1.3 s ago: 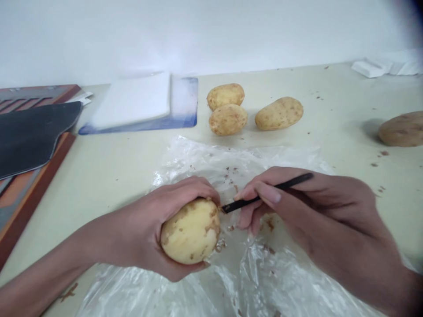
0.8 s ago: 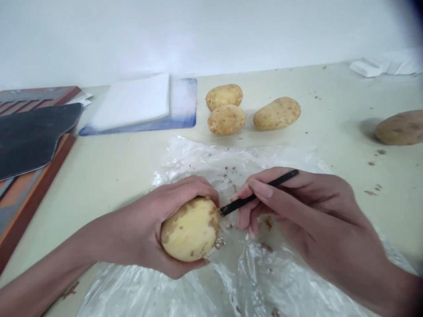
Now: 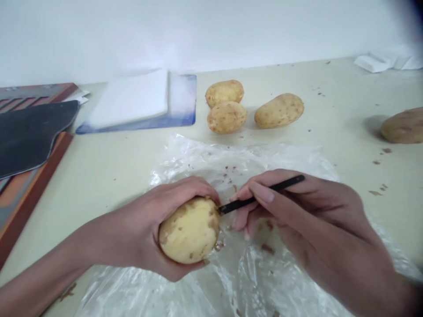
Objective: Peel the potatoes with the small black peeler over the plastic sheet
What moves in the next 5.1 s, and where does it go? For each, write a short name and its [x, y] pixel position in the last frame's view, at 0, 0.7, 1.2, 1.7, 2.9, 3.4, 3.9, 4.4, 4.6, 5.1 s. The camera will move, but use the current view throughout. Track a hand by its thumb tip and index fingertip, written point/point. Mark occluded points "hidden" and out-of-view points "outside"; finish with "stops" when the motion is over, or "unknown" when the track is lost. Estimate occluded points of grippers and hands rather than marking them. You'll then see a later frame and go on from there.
partly peeled potato: [189, 230] [189, 231] [188, 230] [185, 229] [185, 225] [185, 221] [182, 217] [178, 212] [177, 218] [180, 221]
small black peeler: [262, 195] [256, 211] [262, 220] [269, 206] [269, 211] [268, 211] [276, 214] [256, 243] [273, 244] [287, 203]
left hand: [204, 262]/[222, 206] [200, 260]/[224, 212] [200, 260]/[223, 211] [199, 257]/[223, 209] [200, 250]/[218, 211] [201, 251]/[220, 205] [196, 252]/[218, 193] [179, 283]/[213, 194] [180, 288]/[214, 201] [185, 287]/[213, 200]
right hand: [255, 192]/[243, 202] [250, 206]/[239, 219] [252, 205]/[239, 215] [256, 209]/[239, 216] [254, 217]/[240, 221] [252, 215]/[237, 220] [256, 219]/[240, 221] [251, 244]/[229, 246] [258, 229]/[228, 239] [262, 216]/[236, 229]

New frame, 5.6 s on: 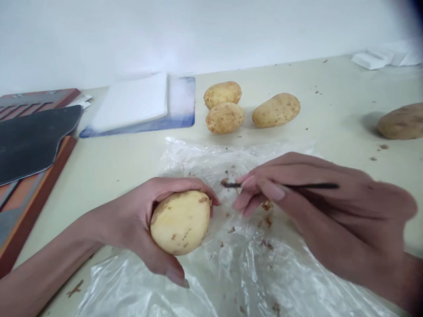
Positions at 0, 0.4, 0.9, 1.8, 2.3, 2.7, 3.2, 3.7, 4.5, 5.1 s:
partly peeled potato: [180, 222] [189, 223] [194, 223] [198, 224] [197, 224] [189, 220] [190, 216] [169, 195] [184, 206] [188, 206]
small black peeler: [282, 186] [271, 195] [268, 182] [264, 190] [276, 180] [305, 179] [315, 206] [305, 189] [318, 161] [322, 165]
left hand: [182, 291]/[213, 201] [206, 272]/[222, 199] [212, 253]/[223, 194] [205, 275]/[217, 177] [206, 249]/[219, 177] [215, 246]/[217, 169] [212, 219]/[223, 164] [204, 210]/[194, 147] [214, 274]/[209, 167] [194, 254]/[204, 174]
right hand: [259, 204]/[236, 202] [260, 205]/[243, 208] [258, 191]/[244, 193] [253, 191]/[238, 197] [267, 171]/[253, 179] [292, 180]/[273, 187] [307, 212]/[269, 205] [290, 187]/[268, 193] unknown

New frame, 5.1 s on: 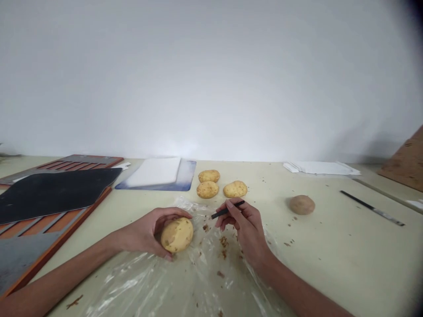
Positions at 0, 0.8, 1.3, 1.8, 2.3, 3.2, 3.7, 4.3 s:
partly peeled potato: [177, 234] [180, 239] [177, 239] [176, 241] [176, 245] [176, 242] stops
small black peeler: [228, 210] [208, 228] [215, 220] [216, 224] [219, 252] [241, 230] [217, 229] [235, 203]
left hand: [174, 262]/[190, 219] [182, 274]/[194, 225] [177, 266]/[193, 223] [173, 270]/[195, 223] [173, 272]/[193, 230] [173, 272]/[193, 230] [175, 273]/[195, 221] [172, 278]/[195, 225]
right hand: [227, 199]/[223, 211] [202, 224]/[198, 230] [213, 213]/[207, 223] [208, 238]/[202, 239] [194, 244]/[191, 237] [222, 227]/[217, 214] [216, 245]/[205, 207] [226, 204]/[218, 202]

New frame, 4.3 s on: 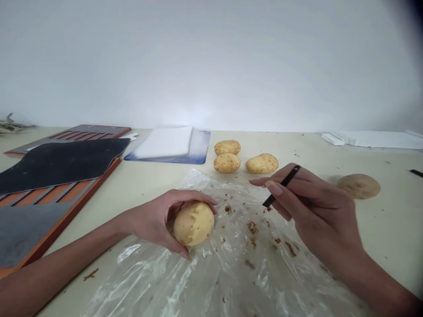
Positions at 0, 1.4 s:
small black peeler: [282, 186] [244, 217]
left hand: [190, 268]/[215, 207] [191, 278]/[203, 208]
right hand: [264, 186]/[251, 183] [233, 217]/[227, 224]

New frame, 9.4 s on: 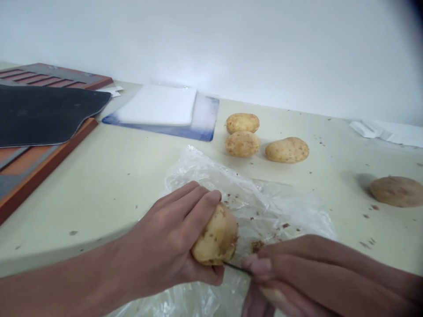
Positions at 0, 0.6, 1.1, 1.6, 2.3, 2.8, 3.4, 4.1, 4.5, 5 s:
partly peeled potato: [215, 235] [215, 239] [217, 236] [214, 238] [207, 234] [205, 233] [203, 235] [201, 237] [196, 239] [192, 230]
small black peeler: hidden [300, 224] [291, 252] [302, 243] [296, 261] [293, 209] [291, 236] [306, 239] [285, 248] [284, 246]
left hand: [236, 261]/[221, 199] [234, 259]/[224, 204] [240, 274]/[225, 205] [236, 272]/[226, 207] [209, 252]/[230, 209] [205, 251]/[230, 211] [205, 255]/[229, 211] [219, 302]/[237, 209] outside/[236, 210] [199, 294]/[224, 209]

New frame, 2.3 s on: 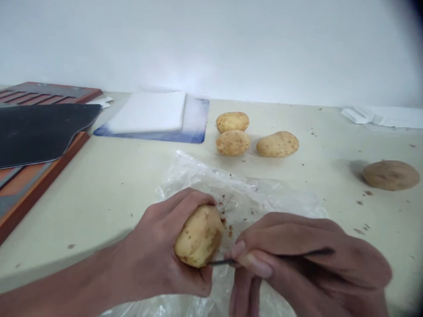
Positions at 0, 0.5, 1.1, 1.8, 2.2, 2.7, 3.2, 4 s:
partly peeled potato: [199, 236] [197, 236] [196, 237] [193, 240] [187, 242] [185, 233] [192, 234] [194, 236]
small black peeler: [271, 256] [271, 205] [268, 232] [282, 233] [268, 244] [268, 241] [268, 265] [267, 259]
left hand: [204, 253]/[219, 210] [200, 252]/[219, 211] [200, 257]/[219, 212] [214, 301]/[226, 210] outside/[224, 210] [195, 295]/[215, 210] [213, 256]/[219, 206] [208, 269]/[220, 210]
right hand: [241, 253]/[237, 252] [248, 217]/[246, 221] [249, 230]/[248, 240] [260, 233]/[247, 232] [249, 256]/[233, 251] [247, 254]/[234, 252] [245, 268]/[221, 269] [225, 259]/[215, 288]

